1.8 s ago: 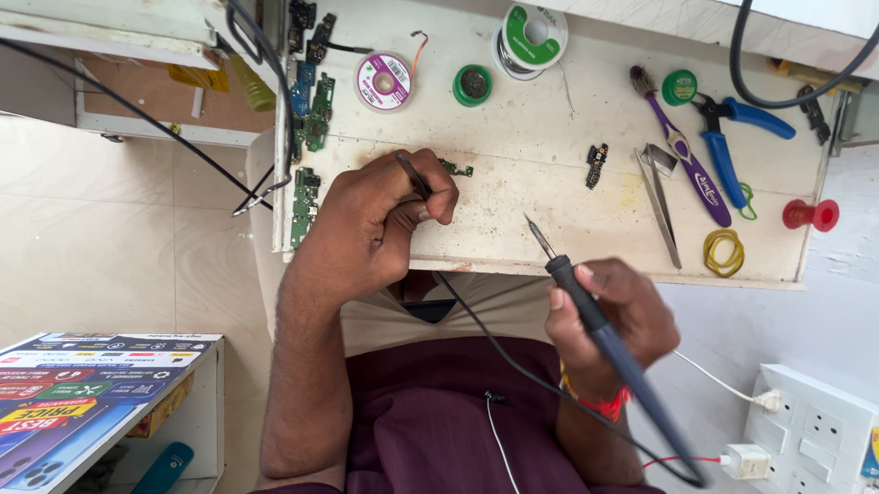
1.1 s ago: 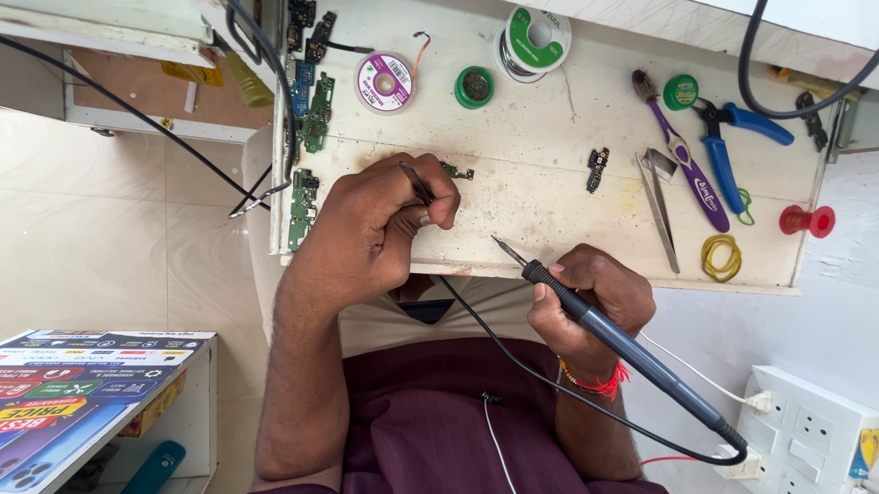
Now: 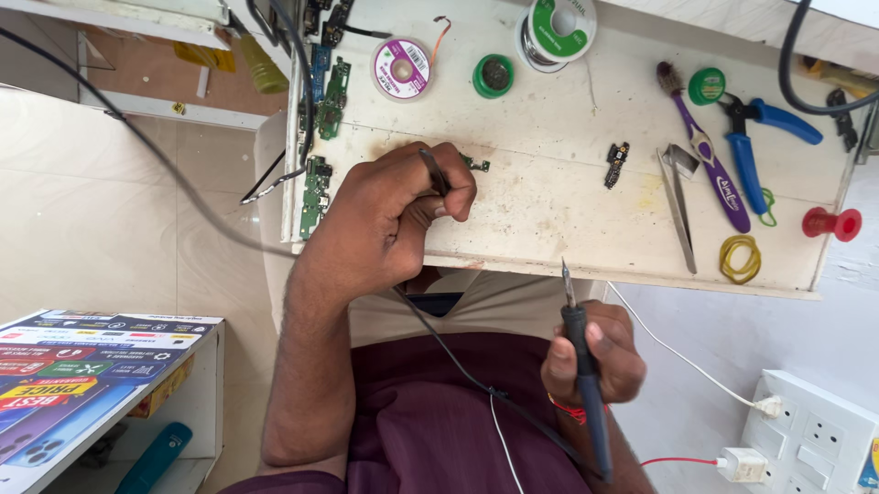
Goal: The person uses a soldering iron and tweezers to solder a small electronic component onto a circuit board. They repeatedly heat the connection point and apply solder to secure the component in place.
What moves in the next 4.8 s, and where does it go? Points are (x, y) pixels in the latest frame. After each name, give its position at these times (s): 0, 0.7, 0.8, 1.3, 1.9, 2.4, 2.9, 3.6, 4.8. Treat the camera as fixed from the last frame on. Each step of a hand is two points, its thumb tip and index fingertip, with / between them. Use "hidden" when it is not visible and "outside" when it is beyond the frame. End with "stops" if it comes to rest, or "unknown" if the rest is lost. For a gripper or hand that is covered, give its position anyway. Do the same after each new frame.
blue-grey soldering iron: (585, 373) (580, 325) (579, 324) (579, 322) (578, 322) (580, 322) (579, 324) (579, 322) (673, 325)
right hand: (554, 324)/(581, 318) (509, 272)/(529, 252) (507, 269)/(529, 251) (508, 263)/(530, 248) (507, 262)/(530, 246) (507, 264)/(531, 248) (506, 264)/(530, 248) (507, 263)/(530, 247) (713, 342)/(666, 322)

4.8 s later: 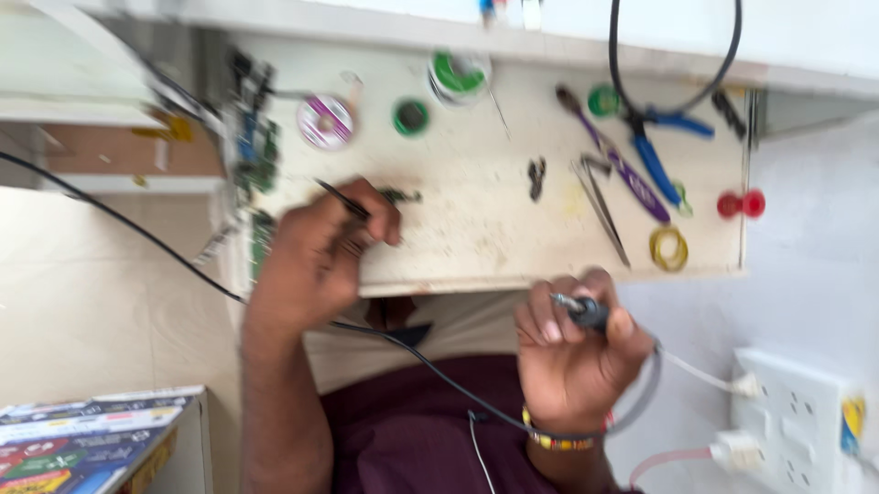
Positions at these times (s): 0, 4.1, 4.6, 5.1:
blue-grey soldering iron: (591, 314) hidden outside (535, 329)
black tweezers: (350, 204) (331, 230) (350, 213) (362, 211)
left hand: (349, 246)/(375, 236) (336, 257)/(345, 262) (356, 247)/(368, 250) (341, 258)/(376, 242)

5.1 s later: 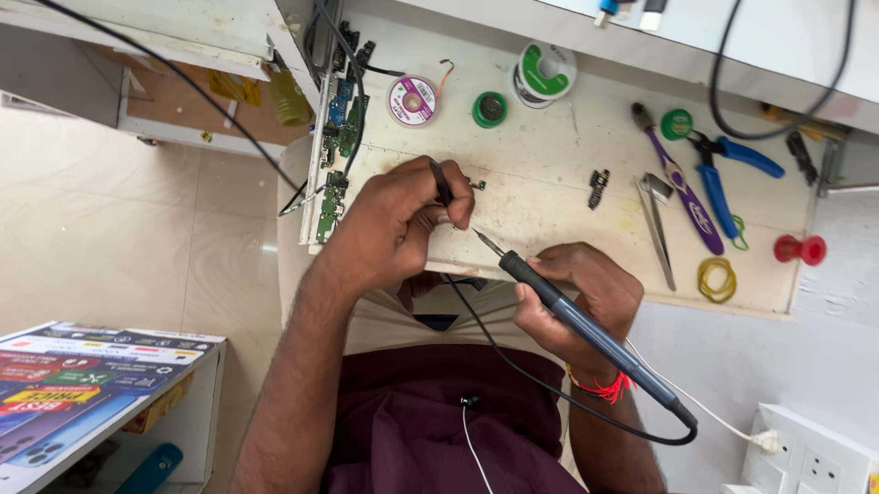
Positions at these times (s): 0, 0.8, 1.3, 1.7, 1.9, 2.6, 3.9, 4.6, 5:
blue-grey soldering iron: (582, 324) (545, 302) (549, 307) (549, 305) (548, 303) (551, 307) stops
black tweezers: (442, 184) (449, 201) (452, 196) stops
right hand: (521, 285)/(537, 264) (495, 266)/(519, 256) (498, 268)/(520, 257) stops

